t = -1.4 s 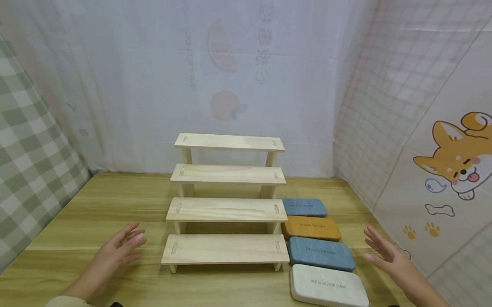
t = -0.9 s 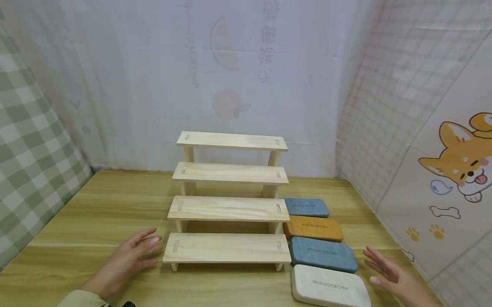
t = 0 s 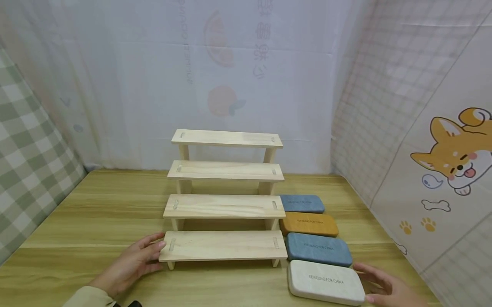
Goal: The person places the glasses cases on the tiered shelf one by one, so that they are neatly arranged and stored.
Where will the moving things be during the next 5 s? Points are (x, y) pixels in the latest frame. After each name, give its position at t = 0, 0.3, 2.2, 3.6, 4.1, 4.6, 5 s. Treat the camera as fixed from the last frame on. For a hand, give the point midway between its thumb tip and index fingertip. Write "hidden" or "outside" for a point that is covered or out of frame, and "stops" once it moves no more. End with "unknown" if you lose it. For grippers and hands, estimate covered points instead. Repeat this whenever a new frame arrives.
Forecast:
white glasses case: (326, 282) (326, 282) (329, 278) (289, 177) (269, 149) (254, 138) (246, 132)

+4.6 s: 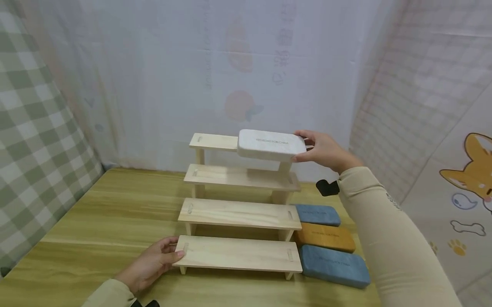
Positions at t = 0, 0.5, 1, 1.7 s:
white glasses case: (271, 145) (264, 138) (258, 137) hidden
right hand: (297, 148) (287, 140) (281, 137) unknown

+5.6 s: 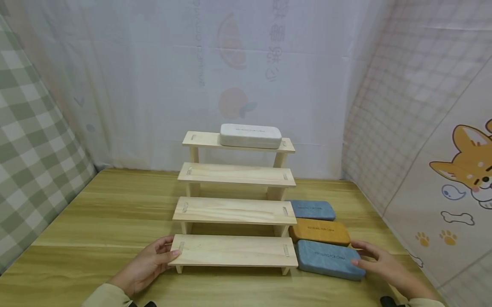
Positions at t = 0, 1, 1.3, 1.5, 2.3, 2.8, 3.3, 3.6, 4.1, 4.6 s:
blue glasses case: (331, 259) (331, 259) (332, 259) (332, 259) (345, 247) (344, 225) (334, 201) (320, 188) (296, 172) (274, 168)
right hand: (359, 252) (353, 262) (354, 262) (355, 261) (374, 250) (371, 229) (360, 204) (345, 190) (319, 175) (297, 169)

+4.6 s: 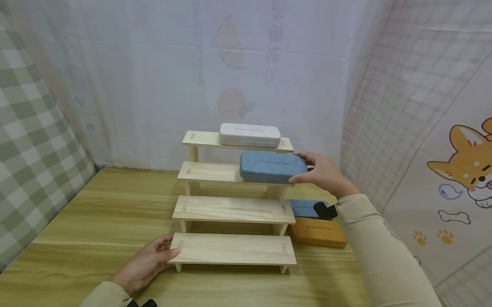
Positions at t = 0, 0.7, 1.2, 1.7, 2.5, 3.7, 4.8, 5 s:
blue glasses case: (273, 167) (252, 166) (246, 167) stops
right hand: (295, 168) (275, 165) (269, 165) (269, 165) (281, 167) (332, 206) (338, 229) (337, 231)

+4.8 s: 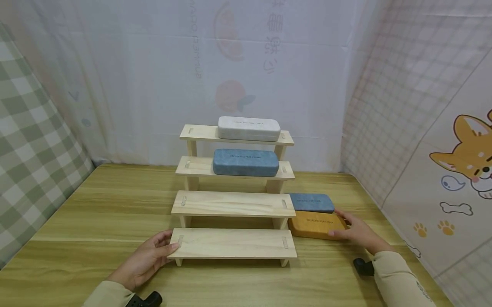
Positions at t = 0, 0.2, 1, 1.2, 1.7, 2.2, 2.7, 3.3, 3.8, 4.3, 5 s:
orange glasses case: (317, 225) (318, 225) (317, 225) (319, 222) (325, 210) (327, 208) (317, 206) (295, 204) (276, 201) (261, 197) (251, 198)
right hand: (338, 223) (338, 225) (339, 227) (340, 225) (348, 216) (351, 213) (342, 210) (320, 206) (299, 203) (286, 197) (272, 198)

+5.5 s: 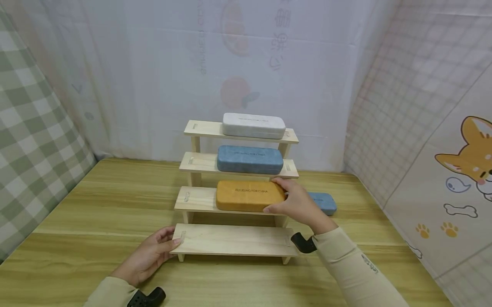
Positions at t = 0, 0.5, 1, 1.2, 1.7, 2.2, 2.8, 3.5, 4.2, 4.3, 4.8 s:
right hand: (271, 196) (272, 195) (283, 196) (298, 195) (321, 194) (328, 197) (328, 202) (330, 204) (329, 206) (330, 207) (338, 207)

